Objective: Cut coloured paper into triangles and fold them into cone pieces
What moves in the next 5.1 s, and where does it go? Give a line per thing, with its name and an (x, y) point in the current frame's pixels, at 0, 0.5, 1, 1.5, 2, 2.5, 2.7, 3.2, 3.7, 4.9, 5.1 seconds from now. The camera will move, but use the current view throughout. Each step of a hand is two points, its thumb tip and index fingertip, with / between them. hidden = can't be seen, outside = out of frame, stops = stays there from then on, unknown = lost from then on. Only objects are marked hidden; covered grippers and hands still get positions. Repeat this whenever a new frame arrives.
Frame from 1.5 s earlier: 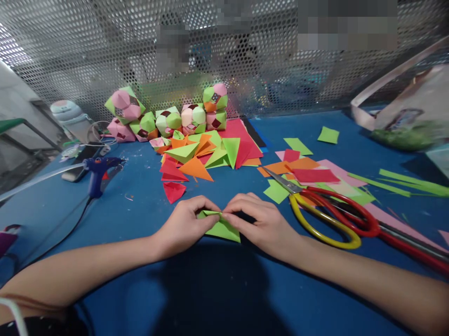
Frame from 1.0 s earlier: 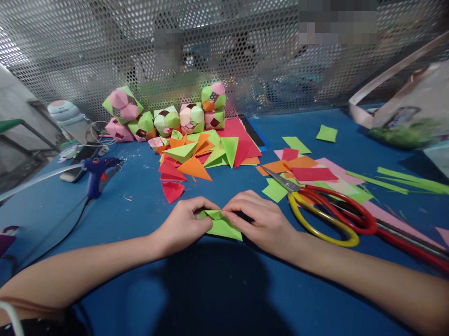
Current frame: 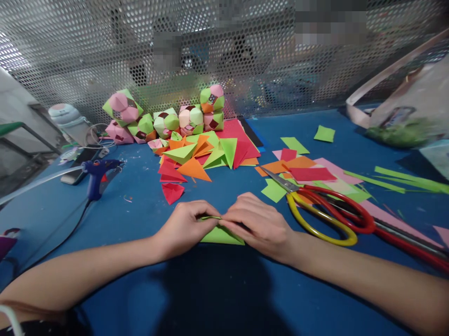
green folded paper piece: (222, 233) (217, 226) (216, 223) (218, 228) (219, 229) (222, 225) (222, 218) (221, 229) (221, 230) (226, 234) (227, 234)
left hand: (217, 220)/(224, 222) (219, 213)/(219, 217) (219, 211)/(221, 212) (221, 215)/(226, 217) (219, 213)/(223, 219) (216, 215)/(209, 218) (215, 209)/(206, 208) (215, 216)/(209, 214) (217, 215)/(208, 214) (222, 223)/(215, 219) (227, 226)/(215, 217)
right hand: (224, 222)/(222, 224) (227, 210)/(225, 217) (229, 206)/(226, 213) (226, 210)/(224, 216) (223, 213)/(223, 217) (223, 217)/(223, 210) (228, 207)/(227, 203) (231, 215)/(230, 223) (229, 214)/(222, 217) (223, 214)/(219, 218) (223, 213)/(219, 218)

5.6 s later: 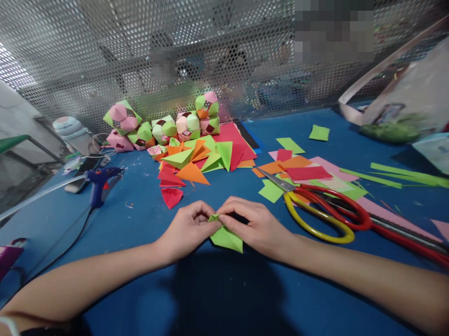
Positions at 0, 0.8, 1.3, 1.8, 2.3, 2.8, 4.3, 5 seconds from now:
green folded paper piece: (225, 236) (220, 225) (221, 231) (219, 224) (217, 216) (218, 223) (217, 223) (221, 221)
left hand: (226, 222)/(214, 222) (217, 213)/(210, 218) (214, 219)/(212, 225) (214, 212)/(213, 216) (219, 210)/(208, 215) (221, 217)/(210, 217) (217, 220)/(209, 219) (215, 220)/(209, 219)
right hand: (221, 215)/(218, 222) (221, 215)/(221, 218) (220, 218)/(219, 223) (222, 212)/(218, 217) (224, 211)/(229, 215) (226, 211)/(231, 219) (229, 216)/(230, 225) (239, 198)/(230, 203)

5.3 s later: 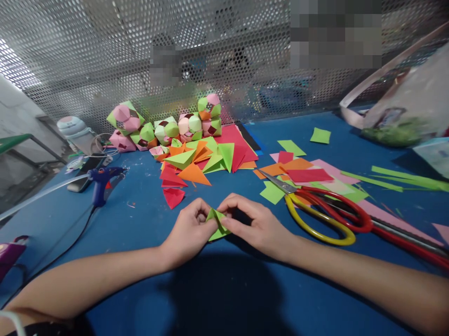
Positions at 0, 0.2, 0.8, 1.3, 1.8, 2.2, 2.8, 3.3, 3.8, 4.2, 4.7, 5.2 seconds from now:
green folded paper piece: (217, 225) (218, 225) (220, 228) (222, 228) (222, 232) (224, 237) (219, 223) (219, 227) (215, 215) (219, 219) stops
left hand: (219, 219)/(211, 220) (220, 220)/(212, 220) (218, 222)/(214, 220) (218, 226)/(216, 223) (221, 227)/(217, 224) (219, 231)/(219, 231) (217, 218)/(212, 218) (222, 217)/(214, 218) (221, 209)/(220, 208) (217, 206)/(228, 213) (218, 208)/(227, 224) (217, 206)/(223, 224)
right hand: (221, 217)/(220, 217) (220, 219)/(218, 218) (223, 215)/(220, 219) (225, 214)/(220, 220) (224, 217)/(218, 221) (222, 222)/(221, 227) (224, 215)/(229, 223) (221, 216)/(220, 220) (224, 209)/(222, 214) stops

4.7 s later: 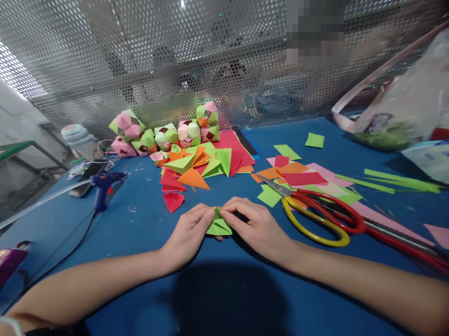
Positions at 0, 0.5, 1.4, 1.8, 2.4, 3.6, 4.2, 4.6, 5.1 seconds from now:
green folded paper piece: (218, 224) (218, 225) (220, 230) (219, 231) (221, 233) (216, 226) (218, 222) (211, 220) (216, 226)
left hand: (216, 211)/(226, 227) (216, 209)/(222, 227) (218, 213)/(222, 228) (218, 215)/(221, 230) (218, 217)/(220, 231) (213, 215)/(218, 220) (216, 218)/(220, 219) (205, 217)/(212, 211) (216, 222)/(224, 213)

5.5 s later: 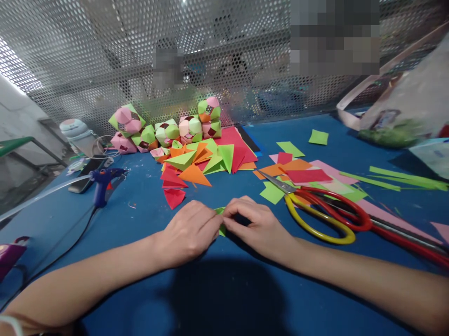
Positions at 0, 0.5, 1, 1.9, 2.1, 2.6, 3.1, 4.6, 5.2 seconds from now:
green folded paper piece: (221, 222) (214, 222) (220, 218) (215, 221) (215, 221) (215, 221) (215, 221) (204, 226) (204, 229)
left hand: (219, 225)/(224, 225) (209, 207)/(212, 217) (219, 225)/(220, 229) (239, 292)/(221, 290) (227, 243)/(224, 250) (206, 207)/(210, 208) (208, 215)/(215, 211) (212, 214)/(209, 218) (212, 214)/(212, 217)
right hand: (223, 216)/(227, 227) (221, 219)/(226, 228) (224, 218)/(230, 228) (232, 213)/(229, 218) (231, 213)/(232, 218) (240, 182)/(253, 194) unknown

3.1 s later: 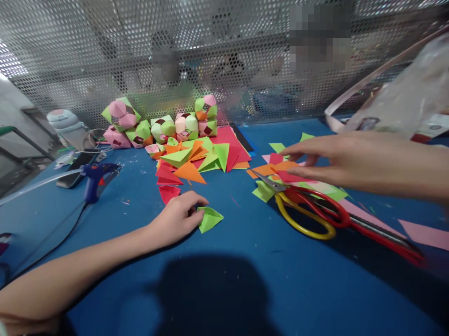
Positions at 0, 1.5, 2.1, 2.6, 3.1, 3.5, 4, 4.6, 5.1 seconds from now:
green folded paper piece: (210, 219) (199, 222) (199, 225) (201, 233) (199, 213) (201, 210) (208, 198) (206, 202) (206, 197)
red folded paper piece: (168, 194) (168, 194) (168, 194) (168, 194) (168, 194) (168, 194) (168, 194) (175, 197) (189, 200)
left hand: (203, 212)/(209, 208) (207, 211)/(203, 215) (206, 211)/(206, 214) (205, 216)/(205, 219) (201, 202)/(202, 204) (206, 204)/(211, 207) (183, 181)/(188, 183) (174, 196)/(178, 197) (191, 196)/(187, 194)

